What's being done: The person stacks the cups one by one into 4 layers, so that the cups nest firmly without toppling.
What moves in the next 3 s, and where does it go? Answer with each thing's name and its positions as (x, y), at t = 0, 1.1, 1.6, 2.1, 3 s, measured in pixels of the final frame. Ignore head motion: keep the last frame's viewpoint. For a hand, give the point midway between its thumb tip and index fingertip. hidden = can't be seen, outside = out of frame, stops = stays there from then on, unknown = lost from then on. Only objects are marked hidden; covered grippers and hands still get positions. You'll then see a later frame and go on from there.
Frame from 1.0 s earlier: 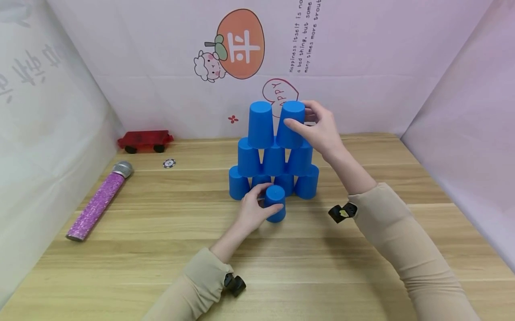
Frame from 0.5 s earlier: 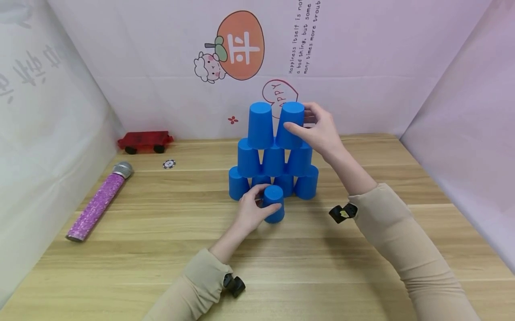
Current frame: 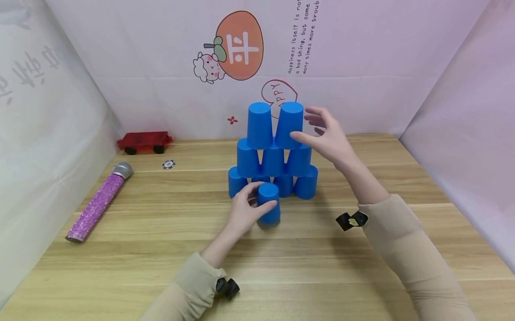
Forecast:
blue plastic cup: (269, 204) (251, 173) (249, 148) (251, 124) (266, 85)
left hand: (275, 192) (257, 157) (254, 131) (257, 106) (274, 64)
right hand: (305, 120) (323, 168) (318, 173) (313, 177) (312, 177)

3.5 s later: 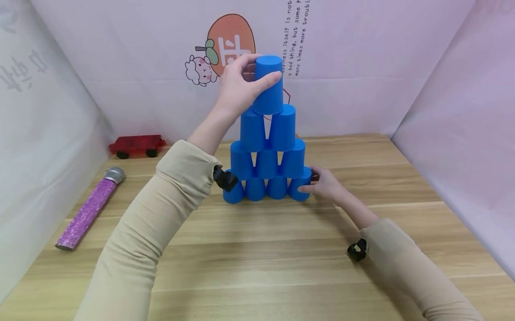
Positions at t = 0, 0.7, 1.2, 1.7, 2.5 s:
left hand: (276, 64) (276, 69) (250, 79) (225, 114) (212, 172)

